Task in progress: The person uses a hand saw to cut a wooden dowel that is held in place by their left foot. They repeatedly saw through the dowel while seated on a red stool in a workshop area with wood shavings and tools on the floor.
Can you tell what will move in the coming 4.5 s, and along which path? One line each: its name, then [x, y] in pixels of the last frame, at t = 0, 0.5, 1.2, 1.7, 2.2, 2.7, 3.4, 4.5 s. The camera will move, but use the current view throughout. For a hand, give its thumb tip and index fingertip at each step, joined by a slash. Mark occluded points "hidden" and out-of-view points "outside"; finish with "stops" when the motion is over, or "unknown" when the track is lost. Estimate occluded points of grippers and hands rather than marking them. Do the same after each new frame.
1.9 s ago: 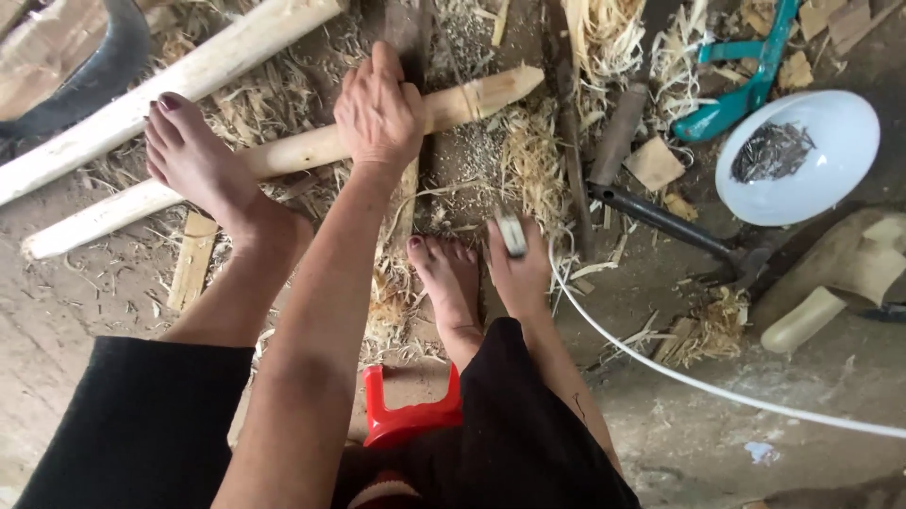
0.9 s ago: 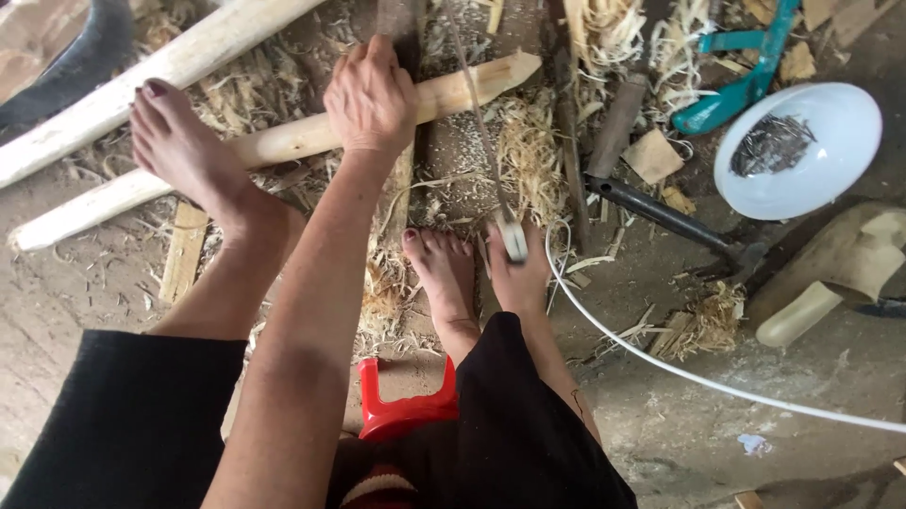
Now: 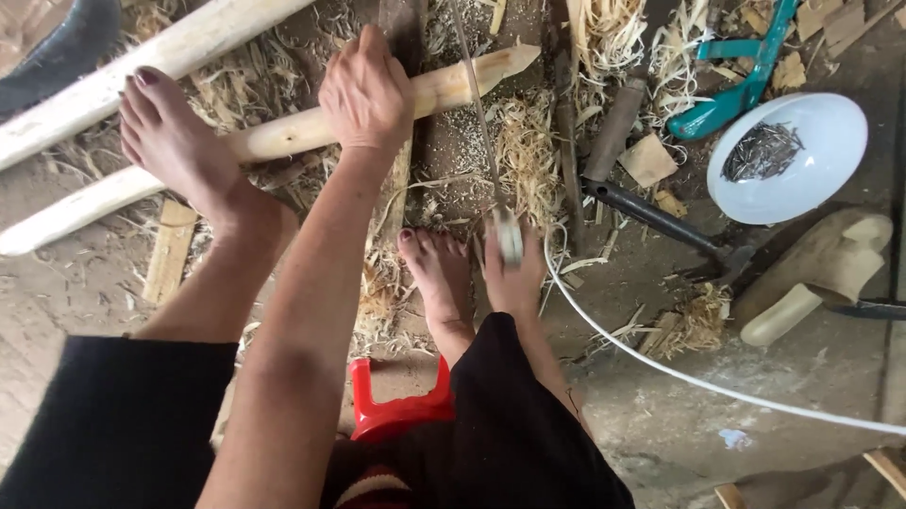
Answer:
hand saw with white handle: [483, 130] [491, 160] [484, 111] [488, 109] [484, 132] [489, 148] [493, 157] [439, 109]
wooden dowel with pointed tip: [273, 140] [273, 142] [283, 152] [283, 151] [290, 151] [292, 149] [289, 151] [297, 150]
left hand: [376, 54]/[380, 64] [391, 67]/[386, 68] [403, 81]/[390, 79] [402, 80]/[388, 80] [402, 81]/[390, 85] [403, 83]/[389, 89] [403, 82]/[392, 84] [406, 77]/[393, 76]
right hand: [491, 231]/[505, 230] [498, 260]/[518, 254] [486, 209]/[496, 201] [497, 208]/[505, 207] [496, 233]/[507, 238] [503, 245]/[514, 246] [501, 262]/[511, 268] [468, 211]/[478, 204]

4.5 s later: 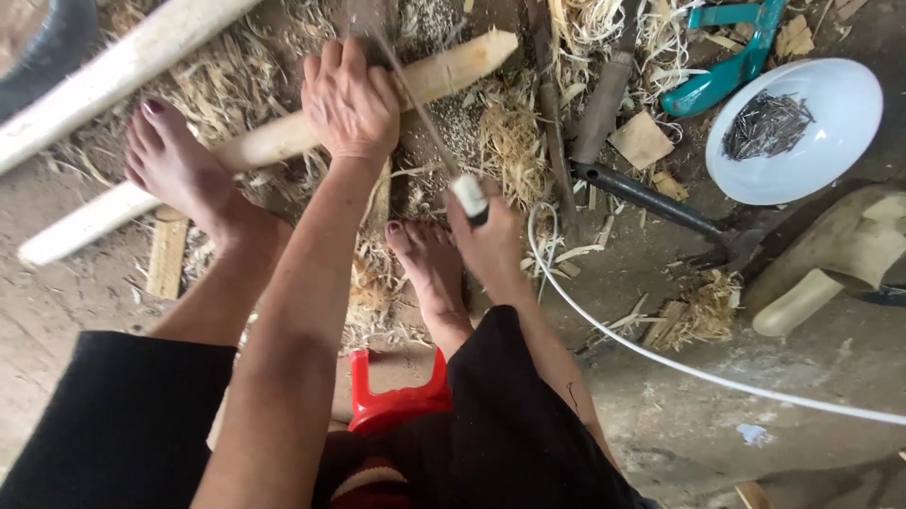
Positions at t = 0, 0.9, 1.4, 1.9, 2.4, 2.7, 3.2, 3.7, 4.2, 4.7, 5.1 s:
hand saw with white handle: [412, 96] [463, 124] [464, 124] [460, 130] [469, 129] [471, 124] [473, 151] [474, 139] [471, 132] [467, 115] [456, 100]
wooden dowel with pointed tip: [269, 143] [263, 143] [265, 145] [254, 147] [258, 149] [262, 155] [300, 202] [280, 185] [285, 168] [270, 152] [260, 143]
left hand: [374, 65]/[363, 64] [370, 70]/[361, 79] [372, 74]/[361, 74] [368, 65]/[357, 74] [375, 72]/[362, 78] [379, 81]/[363, 83] [409, 132]/[394, 129] [403, 106]/[390, 118] [407, 97]/[380, 108] [380, 68]/[375, 85] [364, 47]/[373, 65]
right hand: [445, 200]/[459, 193] [482, 226]/[497, 225] [476, 229]/[497, 214] [485, 235]/[513, 225] [485, 226]/[498, 229] [491, 230]/[518, 209] [503, 278]/[519, 284] [504, 267]/[528, 255] [489, 254]/[511, 250] [480, 233]/[498, 229] [468, 218]/[487, 232]

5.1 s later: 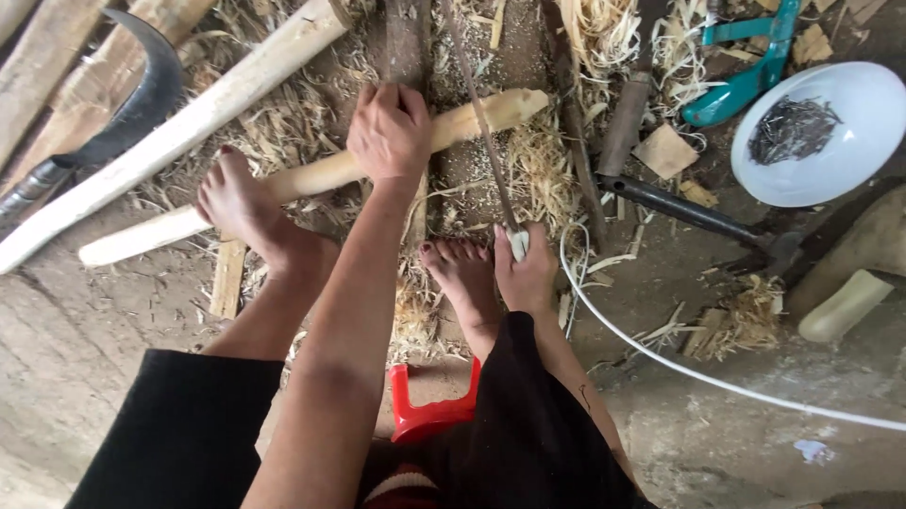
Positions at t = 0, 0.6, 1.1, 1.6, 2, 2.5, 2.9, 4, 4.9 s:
hand saw with white handle: [484, 127] [499, 158] [499, 164] [494, 154] [501, 166] [489, 135] [499, 163] [495, 139] [490, 130]
wooden dowel with pointed tip: [314, 177] [309, 175] [304, 155] [299, 178] [302, 177] [299, 180] [304, 180] stops
left hand: [402, 89]/[409, 103] [416, 104]/[405, 107] [405, 86]/[391, 78] [414, 110]/[399, 115] stops
right hand: [500, 234]/[518, 247] [510, 258]/[521, 256] [507, 257]/[524, 272] [504, 256]/[523, 274] [503, 251]/[522, 258] [505, 240]/[528, 237] [514, 270]/[521, 272] [509, 247]/[533, 249] [505, 239]/[516, 240]

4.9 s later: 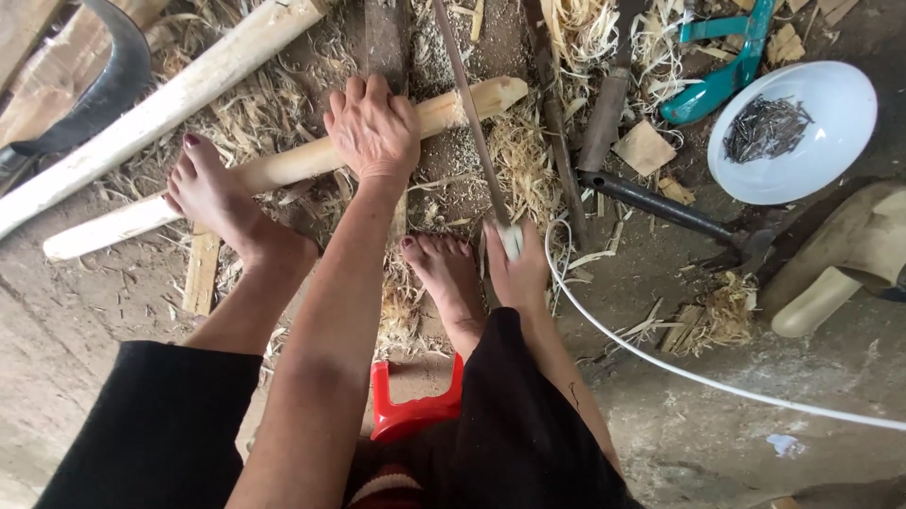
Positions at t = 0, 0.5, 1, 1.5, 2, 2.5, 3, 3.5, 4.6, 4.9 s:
hand saw with white handle: [473, 122] [477, 136] [474, 137] [489, 143] [482, 156] [485, 161] [479, 155] [488, 156] [482, 157] [475, 127]
right hand: [487, 232]/[498, 233] [486, 231]/[502, 237] [484, 226]/[500, 232] [502, 243]/[516, 256] [497, 257]/[515, 266] [504, 262]/[516, 270] [492, 249]/[507, 259] [502, 253]/[514, 262] [495, 253]/[527, 250] [489, 230]/[517, 229]

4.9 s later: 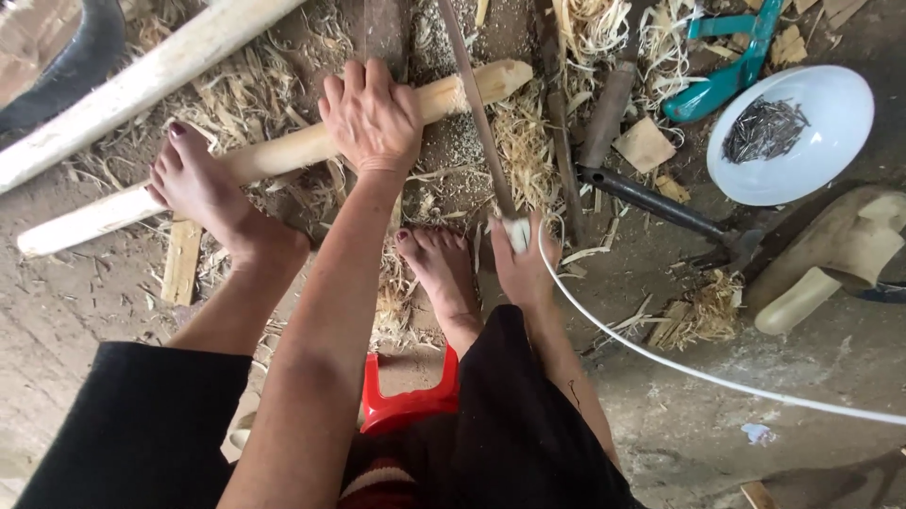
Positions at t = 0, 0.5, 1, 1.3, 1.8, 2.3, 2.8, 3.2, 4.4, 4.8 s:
hand saw with white handle: [481, 120] [485, 133] [487, 156] [468, 89] [473, 108] [476, 118] [463, 108] [446, 60] [454, 83] [432, 4]
wooden dowel with pointed tip: [276, 156] [288, 159] [286, 156] [288, 153] [286, 154] [297, 155] [296, 131] [272, 109] [286, 139] [302, 146]
left hand: [397, 88]/[383, 89] [399, 83]/[389, 85] [401, 85]/[388, 83] [398, 81]/[385, 84] [396, 83]/[381, 75] [398, 89]/[388, 85] [372, 64]/[344, 26] [409, 72]/[346, 27] [358, 91]/[353, 89] [370, 121]/[369, 92]
right hand: [493, 228]/[521, 226] [495, 235]/[522, 231] [500, 249]/[520, 246] [485, 206]/[501, 198] [488, 225]/[514, 214] [493, 235]/[503, 239] [484, 227]/[505, 232] [472, 190]/[489, 194] [499, 235]/[518, 240] [487, 194]/[504, 182]

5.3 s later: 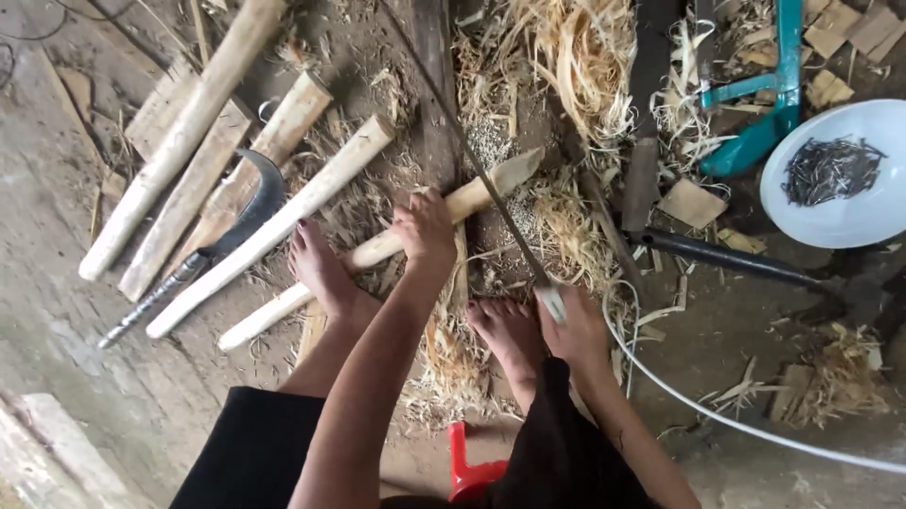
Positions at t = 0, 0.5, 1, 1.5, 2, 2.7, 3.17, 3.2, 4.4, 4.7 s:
hand saw with white handle: [481, 175] [489, 193] [502, 213] [502, 216] [494, 207] [489, 186] [490, 191] [500, 209] [468, 162] [488, 190]
right hand: [535, 302]/[553, 296] [540, 302]/[554, 294] [545, 315]/[557, 306] [542, 318]/[560, 313] [534, 312]/[555, 312] [530, 289]/[547, 286] [538, 296]/[554, 289] [541, 307]/[558, 299] [515, 261]/[526, 255] [520, 287]/[541, 268]

